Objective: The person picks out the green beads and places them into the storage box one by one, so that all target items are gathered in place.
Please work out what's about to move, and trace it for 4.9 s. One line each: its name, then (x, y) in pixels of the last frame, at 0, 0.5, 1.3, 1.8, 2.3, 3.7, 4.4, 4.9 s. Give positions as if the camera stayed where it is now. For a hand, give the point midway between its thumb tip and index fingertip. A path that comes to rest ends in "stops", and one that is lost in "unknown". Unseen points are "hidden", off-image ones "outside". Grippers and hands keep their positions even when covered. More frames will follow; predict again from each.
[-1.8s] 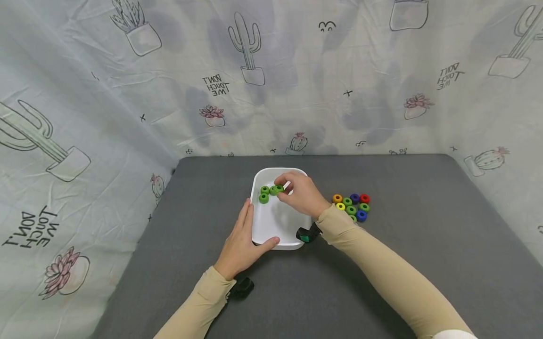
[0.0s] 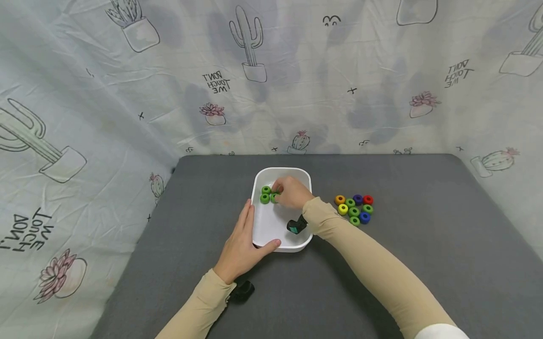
right hand: (271, 196) (276, 188) (300, 202) (322, 209) (338, 215) (350, 230) (350, 230) (345, 228)

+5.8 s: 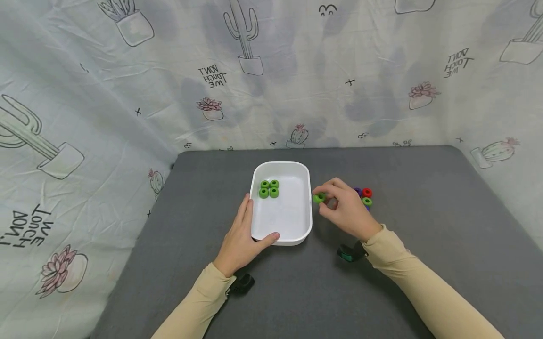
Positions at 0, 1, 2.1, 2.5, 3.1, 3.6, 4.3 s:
green bead: (319, 198) (272, 185) (261, 201) stops
right hand: (316, 201) (266, 189) (257, 199) (259, 197) (263, 193) (276, 192) (318, 196)

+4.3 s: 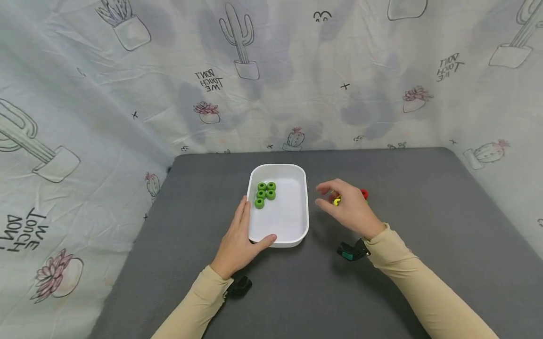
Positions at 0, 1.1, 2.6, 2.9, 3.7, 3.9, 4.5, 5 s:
green bead: hidden (348, 204) (345, 205) (341, 206) (304, 201) (294, 198) (277, 191) (270, 196)
right hand: (315, 198) (345, 203) (341, 207) (337, 208) (299, 203) (290, 201) (271, 194) (265, 200)

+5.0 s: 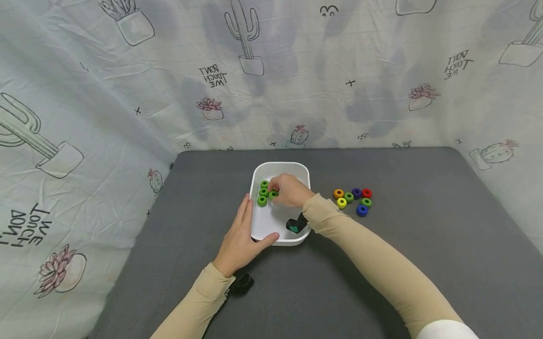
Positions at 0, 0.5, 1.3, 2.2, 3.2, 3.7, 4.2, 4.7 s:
right hand: (268, 198) (267, 201) (269, 198) (302, 193) (356, 198) (360, 204) stops

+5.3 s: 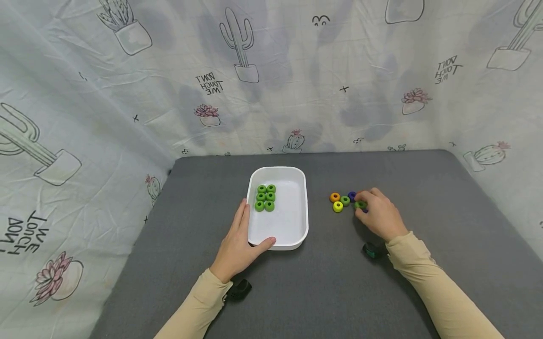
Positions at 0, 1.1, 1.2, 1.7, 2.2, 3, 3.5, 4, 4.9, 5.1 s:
green bead: (361, 205) (344, 203) (340, 204) (315, 202) (288, 202) (260, 204) (257, 209) (257, 213) stops
right hand: (355, 206) (339, 206) (337, 205) (311, 205) (284, 205) (254, 206) (251, 215) (252, 212) (276, 199) (284, 201)

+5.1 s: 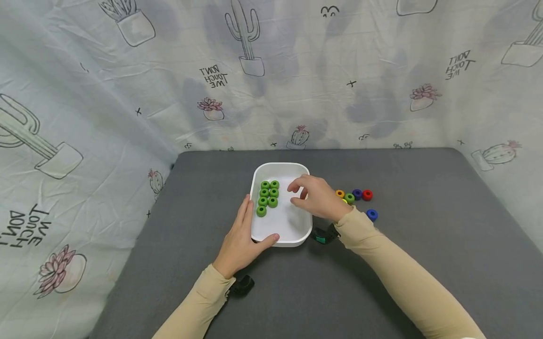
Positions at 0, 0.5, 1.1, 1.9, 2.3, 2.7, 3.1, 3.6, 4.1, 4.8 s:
green bead: (350, 199) hidden hidden (350, 198) (350, 199) (350, 199) (346, 197) (319, 204) (297, 203) (274, 202)
right hand: (288, 198) (317, 194) (338, 193) (345, 200) (345, 201) (346, 201) (343, 199) (315, 207) (293, 207) (270, 206)

